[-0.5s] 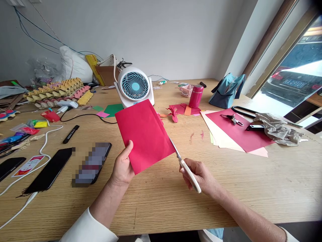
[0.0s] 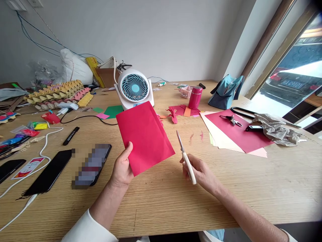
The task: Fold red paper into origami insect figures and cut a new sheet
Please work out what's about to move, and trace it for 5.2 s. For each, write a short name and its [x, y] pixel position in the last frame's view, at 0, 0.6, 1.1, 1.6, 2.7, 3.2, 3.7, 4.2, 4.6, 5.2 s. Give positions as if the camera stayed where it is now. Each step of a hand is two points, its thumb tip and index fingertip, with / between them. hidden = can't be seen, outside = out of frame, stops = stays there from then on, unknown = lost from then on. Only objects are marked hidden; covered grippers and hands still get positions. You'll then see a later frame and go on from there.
red paper sheet: [145, 138] [149, 140] [152, 142] [154, 143] [169, 156] [170, 166] [178, 158] [162, 151] [156, 144] [145, 138]
white-handled scissors: [186, 159] [185, 162] [187, 164] [189, 150] [203, 151] [203, 151] [200, 151] [198, 151] [195, 150] [186, 157]
left hand: [133, 141]/[142, 138] [136, 143]/[146, 140] [141, 144]/[151, 141] [141, 145]/[151, 143] [157, 156]/[165, 156] [159, 165]/[164, 161] [153, 150]/[156, 137] [155, 150]/[155, 139] [150, 148]/[145, 134] [138, 144]/[131, 129]
right hand: [181, 161]/[183, 168] [181, 163]/[183, 169] [180, 164]/[181, 172] [188, 156]/[193, 160] [185, 158]/[190, 166] [193, 156]/[192, 159] [197, 150]/[196, 154] [199, 150]/[198, 147] [197, 154]/[201, 154] [185, 164]/[190, 163]

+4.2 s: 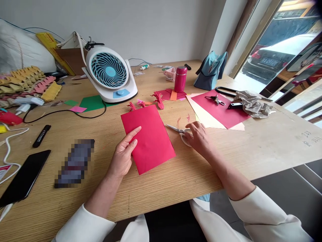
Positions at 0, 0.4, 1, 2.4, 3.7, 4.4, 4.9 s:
red paper sheet: [148, 138] [141, 132] [126, 127] [128, 127] [129, 127] [132, 128] [133, 128]
white-handled scissors: [183, 133] [181, 133] [169, 139] [170, 140] [171, 139] [172, 139] [173, 135]
left hand: [139, 138]/[140, 127] [133, 137]/[128, 122] [118, 134]/[109, 119] [120, 135]/[110, 120] [119, 136]/[109, 120] [122, 136]/[113, 121] [123, 136]/[114, 121]
right hand: [185, 132]/[184, 130] [184, 136]/[188, 135] [172, 147]/[177, 146] [173, 147]/[181, 148] [172, 146]/[181, 148] [172, 145]/[182, 148] [174, 142]/[183, 145]

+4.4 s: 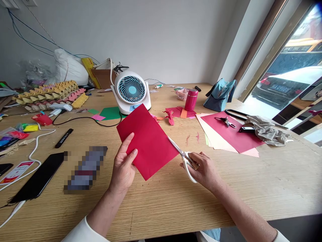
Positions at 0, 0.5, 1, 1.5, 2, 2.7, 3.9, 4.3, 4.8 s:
red paper sheet: [147, 141] [147, 141] [150, 144] [156, 151] [155, 152] [164, 158] [155, 155] [157, 157] [155, 154]
white-handled scissors: [185, 157] [186, 154] [187, 152] [185, 154] [182, 157] [191, 149] [190, 148] [184, 154] [185, 155]
left hand: [138, 148]/[131, 133] [139, 148]/[131, 133] [141, 150]/[135, 135] [146, 152]/[142, 137] [146, 153]/[142, 138] [156, 162]/[153, 141] [152, 154]/[154, 151] stops
right hand: [181, 163]/[191, 168] [183, 159]/[193, 165] [185, 159]/[194, 163] [185, 160]/[188, 164] [182, 162]/[187, 168] [181, 161]/[186, 157] [187, 155]/[190, 157] [185, 163]/[191, 165] [185, 162]/[193, 166]

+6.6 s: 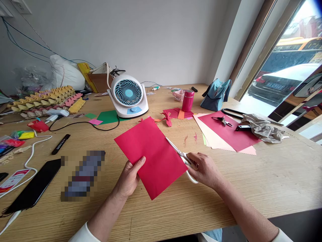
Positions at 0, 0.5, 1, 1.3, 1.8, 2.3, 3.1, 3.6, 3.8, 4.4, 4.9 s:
red paper sheet: [151, 156] [150, 155] [150, 156] [150, 155] [151, 156] [152, 157] [154, 159] [156, 160] stops
left hand: [145, 156]/[146, 149] [145, 156]/[146, 149] [146, 156]/[146, 149] [145, 156]/[146, 149] [145, 156]/[147, 149] [147, 158]/[148, 150] [148, 158]/[150, 151] [150, 159]/[152, 154] [151, 160]/[153, 156] stops

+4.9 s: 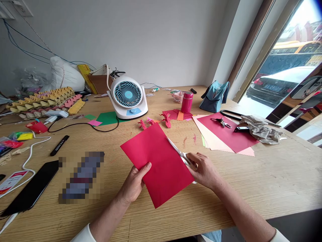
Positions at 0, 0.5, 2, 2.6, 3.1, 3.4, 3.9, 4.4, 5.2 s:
red paper sheet: [157, 163] [159, 165] [151, 157] [148, 151] [154, 196] [151, 190] [120, 142] [103, 141] [138, 152]
white-handled scissors: [184, 157] [184, 156] [191, 150] [190, 155] [197, 148] [194, 147] [201, 148] [204, 151] [204, 151]
left hand: [152, 162]/[154, 158] [153, 163]/[155, 159] [148, 159]/[148, 152] [159, 169]/[157, 161] [148, 173]/[158, 162] [149, 170]/[155, 158] [128, 149]/[126, 145] [114, 148]/[112, 140] [136, 154]/[140, 149]
right hand: [183, 163]/[194, 167] [184, 162]/[195, 168] [187, 156]/[191, 157] [181, 161]/[187, 157] [186, 155]/[192, 152] [186, 154]/[191, 150] [202, 152]/[205, 152] [155, 201]/[147, 181] [167, 143]/[164, 138]

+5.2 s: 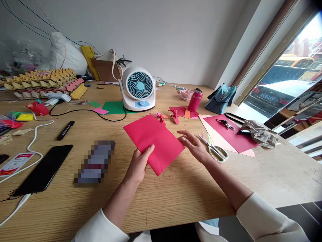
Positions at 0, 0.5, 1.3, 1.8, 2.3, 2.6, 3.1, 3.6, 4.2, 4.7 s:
red paper sheet: [154, 143] [162, 147] [157, 142] [158, 139] [165, 156] [167, 161] [150, 139] [170, 143] [170, 137] [162, 135]
left hand: [155, 144]/[155, 141] [148, 141]/[149, 145] [148, 140]/[146, 145] [160, 147]/[163, 148] [155, 136]/[153, 132] [170, 134]/[168, 139] [152, 114]/[148, 116] [170, 116]/[168, 104] [171, 140]/[170, 136] [160, 135]/[158, 134]
right hand: [182, 138]/[177, 132] [180, 147]/[176, 140] [166, 164]/[163, 153] [170, 154]/[167, 146] [177, 152]/[187, 161] [178, 153]/[186, 164] [183, 153]/[179, 160] [184, 144]/[182, 152] [186, 140]/[179, 145] [211, 149]/[216, 148]

